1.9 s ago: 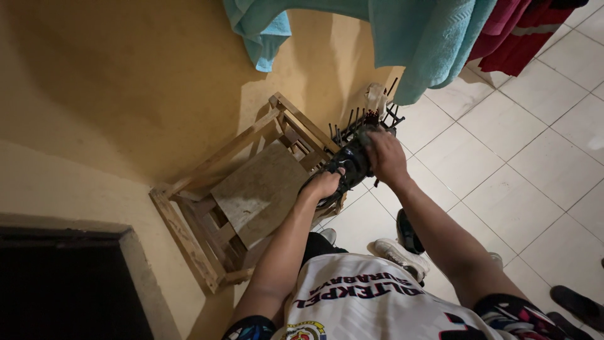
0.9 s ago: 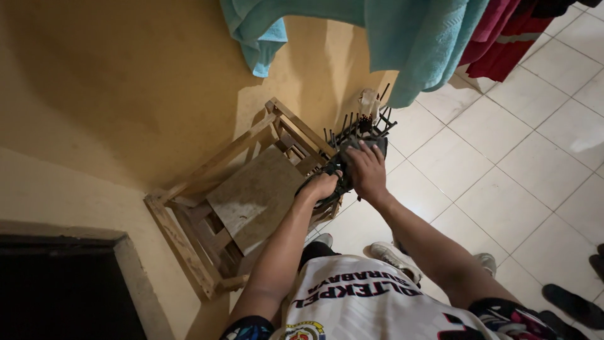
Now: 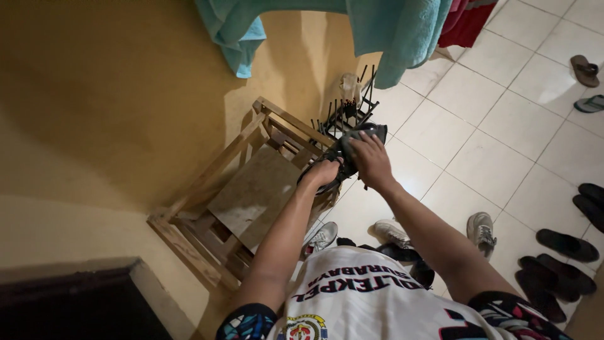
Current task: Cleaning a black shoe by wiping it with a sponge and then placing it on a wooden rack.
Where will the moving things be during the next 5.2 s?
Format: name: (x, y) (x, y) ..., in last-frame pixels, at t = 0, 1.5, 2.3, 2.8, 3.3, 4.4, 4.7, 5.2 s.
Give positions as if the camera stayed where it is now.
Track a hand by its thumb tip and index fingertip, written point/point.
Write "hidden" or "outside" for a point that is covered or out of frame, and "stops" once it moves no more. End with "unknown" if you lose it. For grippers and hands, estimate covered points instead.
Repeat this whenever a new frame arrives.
glossy black lace-up shoe: (343, 159) (348, 158) (345, 159) (350, 159) (350, 155) stops
grey and yellow sponge: (362, 138) (367, 139) (361, 134) (370, 136) (369, 124) (374, 127) (370, 125) (375, 124)
left hand: (335, 163)/(335, 166) (341, 158)/(336, 167) (340, 161)/(337, 169) (340, 163)/(339, 167) (343, 156)/(337, 166) stops
right hand: (353, 152)/(351, 139) (358, 159)/(355, 146) (350, 146)/(347, 135) (365, 149)/(363, 137) (359, 134)/(357, 124) (366, 136)/(365, 124) (356, 136)/(356, 126) (365, 135)/(365, 121)

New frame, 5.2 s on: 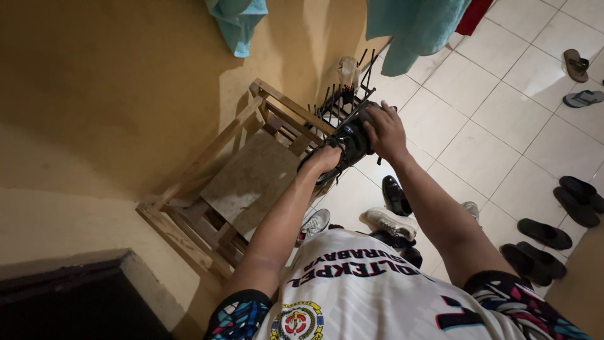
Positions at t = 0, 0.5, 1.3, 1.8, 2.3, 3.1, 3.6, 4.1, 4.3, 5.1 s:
glossy black lace-up shoe: (350, 144) (344, 144) (347, 140) (341, 147) (339, 138) (342, 140) (338, 137) (344, 119) (342, 121) (339, 125)
grey and yellow sponge: (375, 113) (368, 120) (370, 113) (365, 121) (362, 110) (369, 114) (361, 126) (356, 135) (353, 142) (360, 142)
left hand: (342, 145)/(335, 154) (338, 146)/(335, 153) (338, 142)/(336, 149) (336, 142)/(337, 149) (341, 156)/(342, 159) (333, 142)/(342, 139) (327, 136)/(341, 136) (324, 118)/(341, 118) (320, 117)/(339, 118) (317, 129)/(326, 126)
right hand: (363, 124)/(364, 109) (355, 138)/(356, 120) (360, 123)/(361, 109) (351, 142)/(355, 120) (355, 123)/(360, 105) (360, 129)/(365, 112) (354, 135)/(354, 120) (341, 146)/(340, 130) (339, 155)/(338, 140) (347, 151)/(345, 138)

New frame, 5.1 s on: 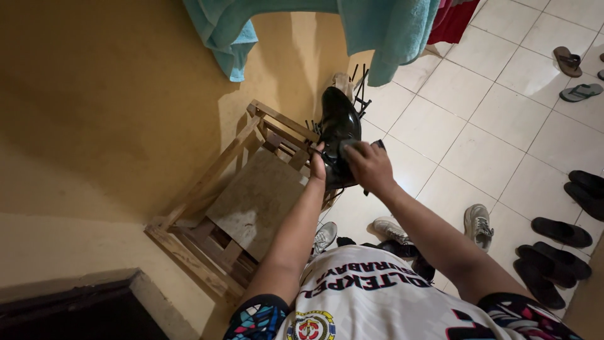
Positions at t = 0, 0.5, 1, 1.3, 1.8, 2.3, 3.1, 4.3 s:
grey and yellow sponge: (360, 149) (351, 158) (353, 156) (356, 166) (347, 172) (348, 158) (350, 159) (353, 160)
right hand: (348, 158)/(345, 146) (336, 171)/(333, 159) (335, 166)/(333, 154) (341, 176)/(338, 164) (332, 184)/(330, 169) (334, 172)/(328, 156) (336, 171)/(332, 156) (344, 166)/(344, 154)

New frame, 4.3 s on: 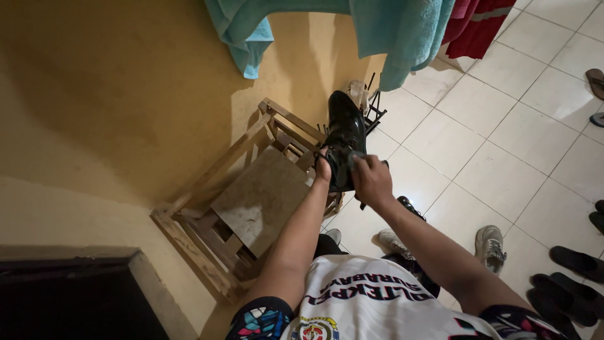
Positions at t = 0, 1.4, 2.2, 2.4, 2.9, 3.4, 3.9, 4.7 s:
glossy black lace-up shoe: (345, 141) (349, 144) (349, 145) (353, 143) (356, 139) (362, 140) (375, 146) (352, 156)
grey and yellow sponge: (363, 162) (373, 173) (374, 179) (375, 172) (366, 172) (374, 140) (401, 138) (389, 130)
left hand: (325, 144)/(335, 145) (326, 146)/(333, 145) (326, 145)/(335, 143) (333, 146)/(344, 145) (337, 145)/(347, 147) (348, 144)/(357, 145) (383, 165)/(377, 145) (366, 177)/(361, 154)
right hand: (354, 168)/(355, 156) (366, 183)/(367, 168) (368, 188)/(374, 173) (371, 178)/(376, 164) (352, 184)/(350, 171) (369, 146)/(372, 134) (398, 143)/(402, 130) (385, 130)/(386, 118)

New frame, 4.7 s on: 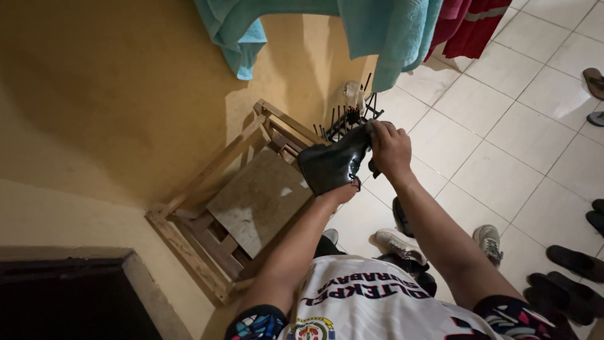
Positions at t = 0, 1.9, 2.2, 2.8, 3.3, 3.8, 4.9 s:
grey and yellow sponge: (377, 133) (358, 155) (364, 148) (363, 143) (358, 150) (346, 145) (355, 137)
left hand: (357, 180)/(352, 157) (360, 173)/(360, 157) (364, 174)/(357, 155) (362, 170)/(357, 146) (363, 172)/(354, 154) (348, 158)/(343, 143) (365, 170)/(362, 143)
right hand: (372, 133)/(373, 121) (349, 164)/(344, 153) (337, 166)/(334, 150) (339, 163)/(333, 149) (338, 177)/(333, 162) (325, 164)/(316, 150) (340, 152)/(335, 137)

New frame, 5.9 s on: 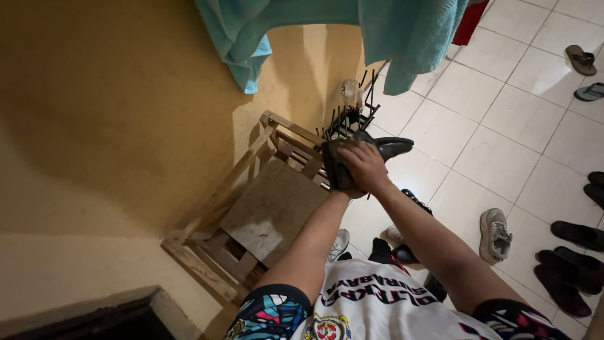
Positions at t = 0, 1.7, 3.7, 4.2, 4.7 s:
grey and yellow sponge: (352, 144) (354, 157) (354, 158) (368, 153) (364, 147)
left hand: (370, 179)/(368, 153) (371, 168)/(365, 147) (367, 161)/(360, 144) (367, 172)/(360, 153) (370, 170)/(367, 150)
right hand: (345, 161)/(340, 148) (345, 179)/(336, 166) (343, 180)/(334, 169) (358, 165)/(355, 152) (356, 161)/(353, 148)

